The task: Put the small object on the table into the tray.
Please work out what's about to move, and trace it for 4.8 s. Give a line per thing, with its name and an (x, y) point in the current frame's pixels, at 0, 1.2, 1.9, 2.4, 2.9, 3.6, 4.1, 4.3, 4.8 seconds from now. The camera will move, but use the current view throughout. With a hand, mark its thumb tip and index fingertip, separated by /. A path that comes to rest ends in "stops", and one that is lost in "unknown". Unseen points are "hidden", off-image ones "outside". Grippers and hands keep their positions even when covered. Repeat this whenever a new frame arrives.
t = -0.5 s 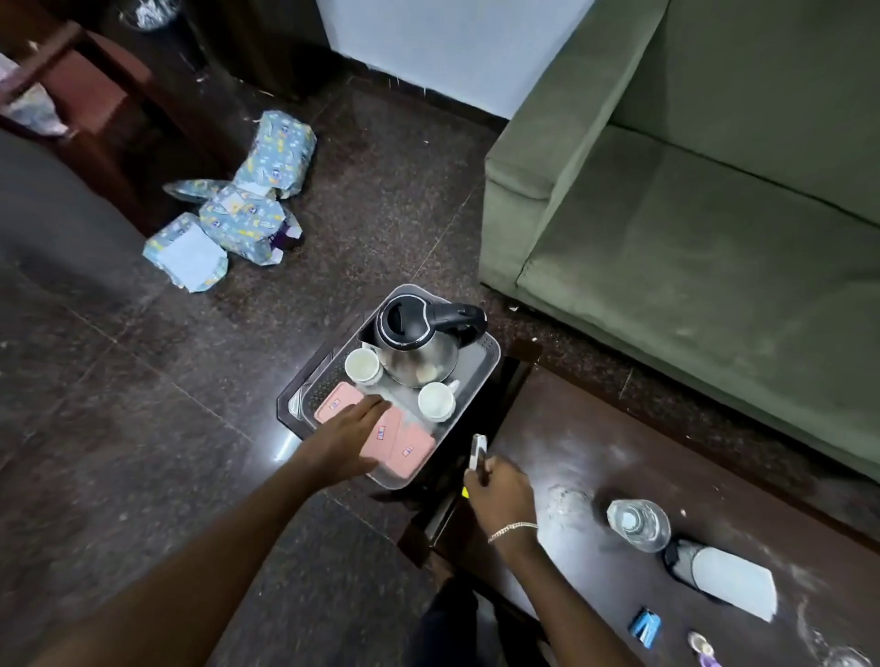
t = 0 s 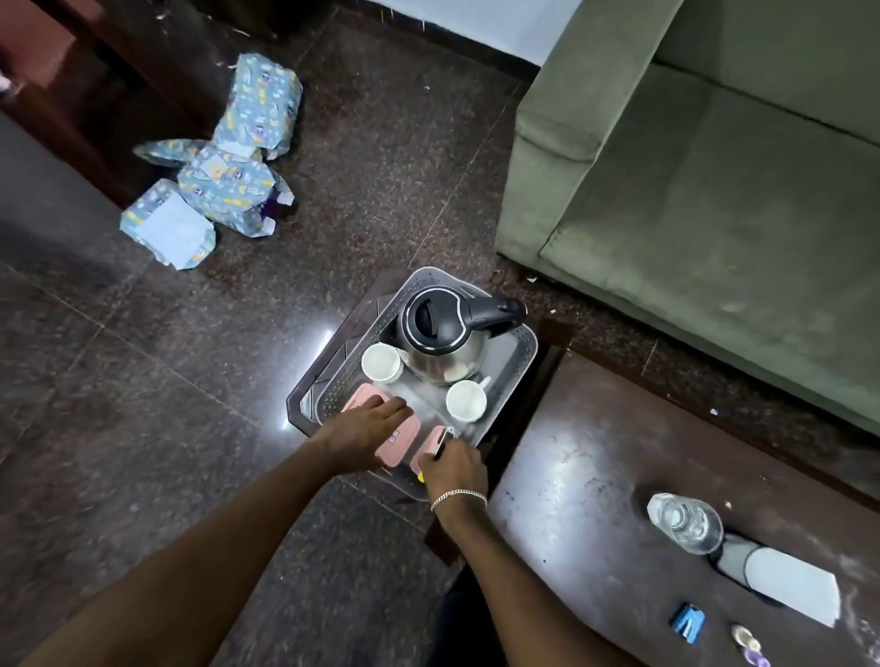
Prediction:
blue clips: (687, 622) (687, 622) (687, 622) (697, 622) (631, 559) (403, 434) (394, 430) (394, 431) (387, 433)
small cream rings: (744, 637) (744, 637) (740, 639) (738, 640) (675, 595) (438, 434) (408, 426) stops
left hand: (379, 468)/(407, 411) (425, 469)/(445, 414) (697, 638)/(697, 579) (702, 640)/(678, 604) (640, 580)/(620, 555) (414, 446)/(389, 421) (396, 439)/(379, 428) (396, 445)/(378, 431) (453, 461)/(448, 422)
right hand: (427, 454)/(440, 449) (502, 482)/(524, 488) (730, 652)/(744, 644) (741, 653)/(747, 639) (678, 612)/(679, 602) (438, 446)/(443, 434) (406, 432)/(412, 424) (405, 433)/(411, 423) (476, 476)/(487, 445)

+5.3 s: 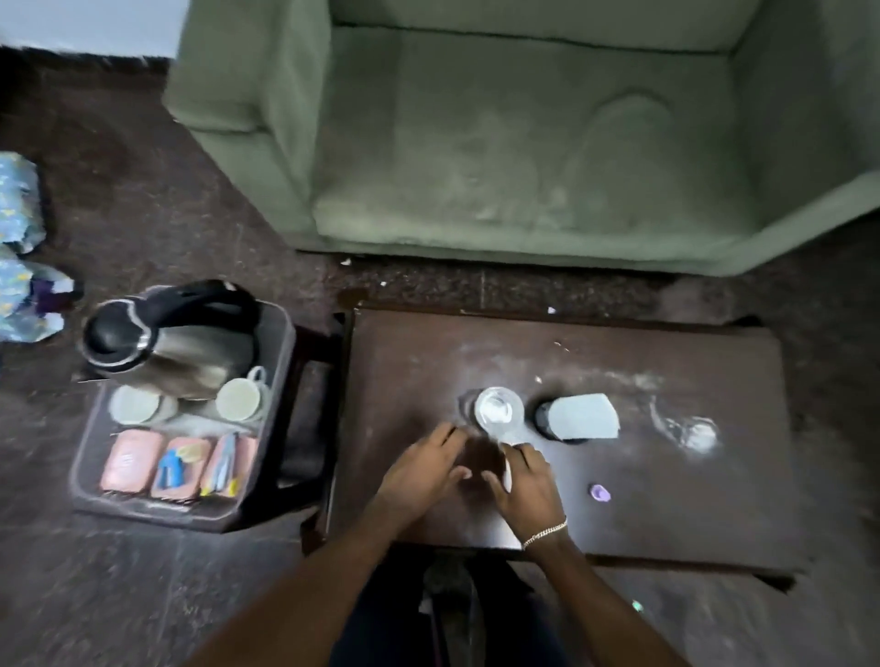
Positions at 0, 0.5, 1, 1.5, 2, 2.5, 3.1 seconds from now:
small purple rings: (600, 492) (599, 494) (571, 499) (407, 458) (173, 462) (146, 448) (146, 455)
left hand: (469, 469)/(467, 433) (566, 506)/(571, 467) (567, 511)/(576, 475) (398, 473)/(399, 450) (152, 460)/(153, 464) (125, 454)/(117, 458) (133, 470)/(115, 450)
right hand: (487, 478)/(502, 452) (593, 512)/(606, 495) (577, 508)/(579, 497) (402, 470)/(395, 461) (159, 472)/(143, 458) (132, 473)/(116, 449) (158, 451)/(154, 431)

